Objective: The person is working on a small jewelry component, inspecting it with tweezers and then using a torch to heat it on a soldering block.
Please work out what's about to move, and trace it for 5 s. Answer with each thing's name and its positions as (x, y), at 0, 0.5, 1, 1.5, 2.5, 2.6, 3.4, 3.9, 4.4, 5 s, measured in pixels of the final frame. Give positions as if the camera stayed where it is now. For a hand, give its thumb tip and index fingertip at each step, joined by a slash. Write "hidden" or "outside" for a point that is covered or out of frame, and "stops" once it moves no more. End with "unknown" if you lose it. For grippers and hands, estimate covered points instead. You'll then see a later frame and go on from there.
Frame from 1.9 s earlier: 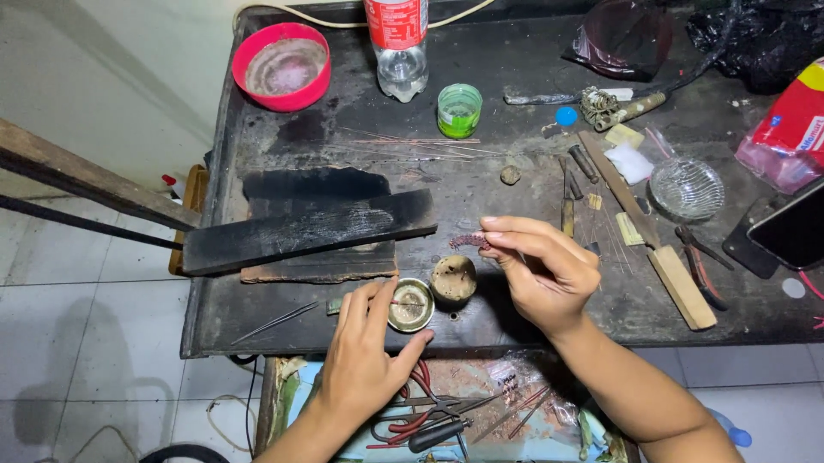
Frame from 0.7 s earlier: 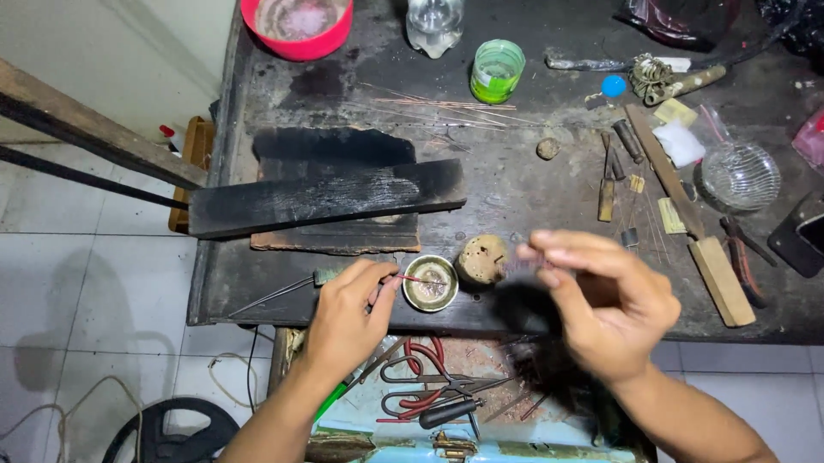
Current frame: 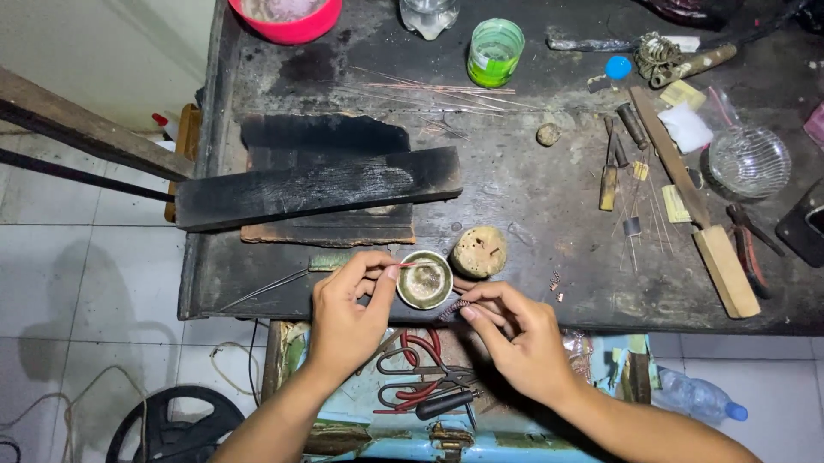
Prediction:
small curved copper jewelry piece: (452, 310) (456, 311) (485, 310) (493, 306) (500, 307) (499, 307) (483, 302) (466, 298) (473, 294) (481, 292)
thin red-handled pick: (409, 265) (384, 266) (398, 259) (392, 253) (381, 239) (375, 236) (379, 251) (397, 278) (403, 287) (405, 285)
small round metal dish: (424, 279) (424, 279) (424, 279) (418, 288) (417, 252) (413, 249) (423, 281) stops
left hand: (391, 271)/(398, 269) (377, 271)/(382, 269) (377, 265)/(406, 266) (406, 271)/(407, 264) (398, 259)/(400, 263) (393, 256)/(395, 264) (359, 284)/(381, 274) (383, 286)/(388, 280) (390, 296)/(391, 294) (385, 284)/(390, 276)
right hand: (466, 313)/(466, 303) (468, 316)/(465, 307) (497, 319)/(498, 308) (505, 316)/(506, 301) (518, 316)/(520, 305) (516, 317)/(519, 304) (498, 314)/(502, 305) (475, 312)/(481, 310) (486, 310)/(497, 309) (495, 303)/(494, 285)

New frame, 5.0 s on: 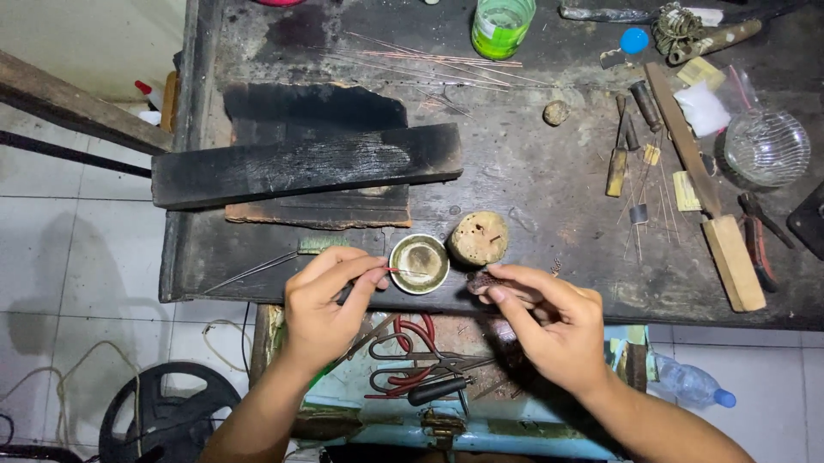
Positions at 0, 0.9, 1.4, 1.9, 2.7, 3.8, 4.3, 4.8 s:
small curved copper jewelry piece: (480, 280) (467, 283) stops
thin red-handled pick: (400, 271) (403, 269) (403, 269) (405, 269) (405, 271) (422, 285) stops
left hand: (379, 271)/(385, 263) (390, 275)/(392, 271) (388, 272)/(395, 271) (389, 271)/(394, 270) (391, 274)/(397, 275) (404, 286)/(408, 286) stops
right hand: (495, 293)/(494, 274) (470, 294)/(479, 277) (472, 289)/(481, 278) stops

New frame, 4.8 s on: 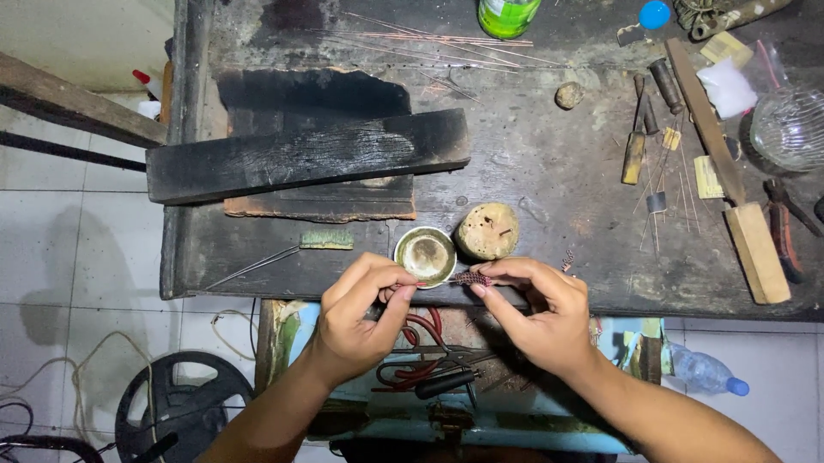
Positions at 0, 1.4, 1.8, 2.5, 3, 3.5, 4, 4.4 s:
thin red-handled pick: (429, 282) (413, 272) (405, 266) (407, 265) (409, 266) (411, 272) (423, 281) (423, 281)
left hand: (410, 283)/(417, 281) (392, 274)/(398, 274) (393, 267)/(398, 269) (394, 266)/(400, 269) (397, 267)/(403, 269) (394, 271)/(401, 275) (402, 278)/(408, 284) (403, 276)/(410, 284)

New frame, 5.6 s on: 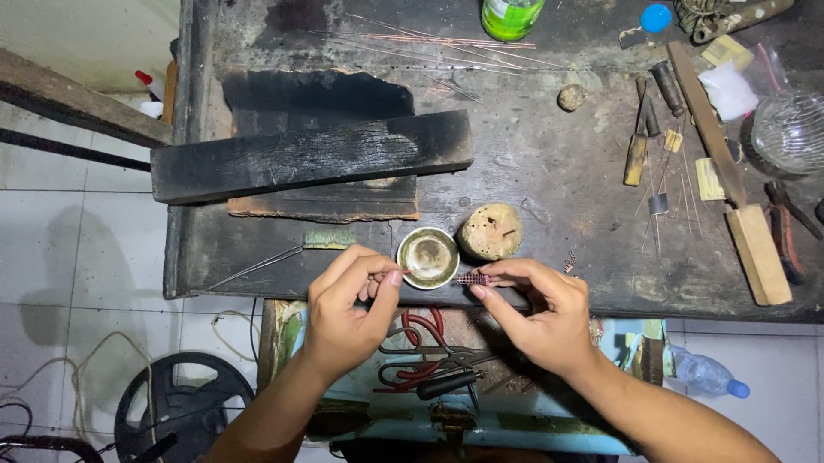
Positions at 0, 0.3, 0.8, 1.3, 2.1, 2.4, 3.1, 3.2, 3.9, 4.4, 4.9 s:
left hand: (395, 269)/(399, 273) (395, 267)/(399, 268) (399, 266)/(402, 269) (397, 272)/(401, 277) (406, 277)/(412, 286) (405, 276)/(411, 285) (405, 276)/(411, 285) (405, 276)/(411, 285) (393, 266)/(395, 266) (380, 270)/(377, 261) (376, 275)/(375, 266)
right hand: (478, 284)/(484, 273) (476, 283)/(483, 272) (477, 283)/(484, 272) (478, 283)/(485, 272) (478, 286)/(482, 275) (478, 286)/(482, 275) (477, 285)/(483, 275) (479, 286)/(483, 274) (477, 286)/(481, 277) (481, 308)/(484, 298) (485, 298)/(489, 287)

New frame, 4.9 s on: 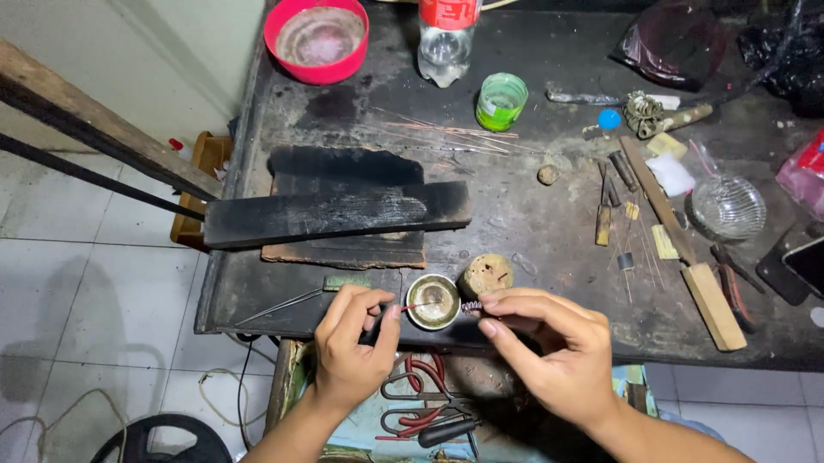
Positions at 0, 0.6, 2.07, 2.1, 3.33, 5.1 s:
small curved copper jewelry piece: (472, 306) (433, 257) (410, 200) (409, 200) (414, 205) (414, 205)
blue-lined workbench drawer: (461, 414) (461, 414) (461, 414) (461, 414) (461, 414) (443, 377)
left hand: (394, 308)/(393, 300) (382, 303)/(381, 297) (370, 287)/(370, 281) (370, 287)/(371, 281) (293, 265)/(242, 247) (392, 383)/(394, 383)
right hand: (485, 323)/(489, 313) (437, 264)/(451, 248) (417, 206)/(431, 180) (417, 206)/(431, 180) (494, 221)/(503, 189) (809, 313)/outside

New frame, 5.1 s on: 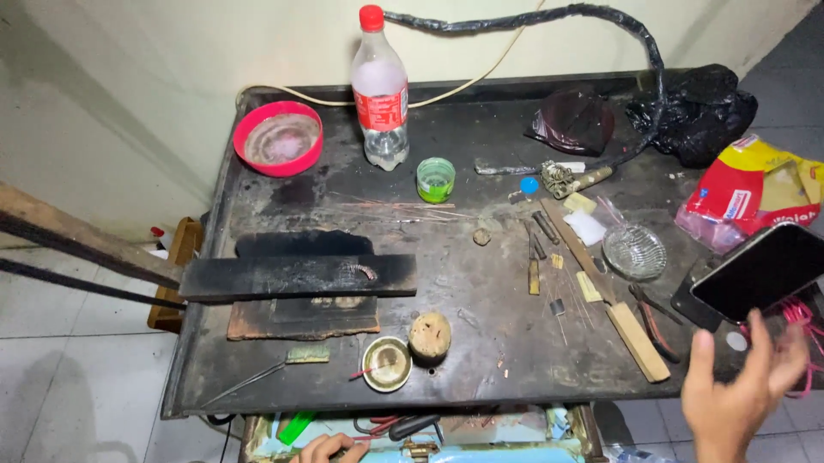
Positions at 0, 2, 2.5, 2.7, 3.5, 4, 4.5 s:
blue-lined workbench drawer: (415, 436) (430, 460) outside outside (442, 456) (464, 462) (464, 462)
long-necked gas torch: hidden hidden hidden hidden outside outside (371, 431)
right hand: (703, 335)/(753, 315) outside outside outside outside outside outside

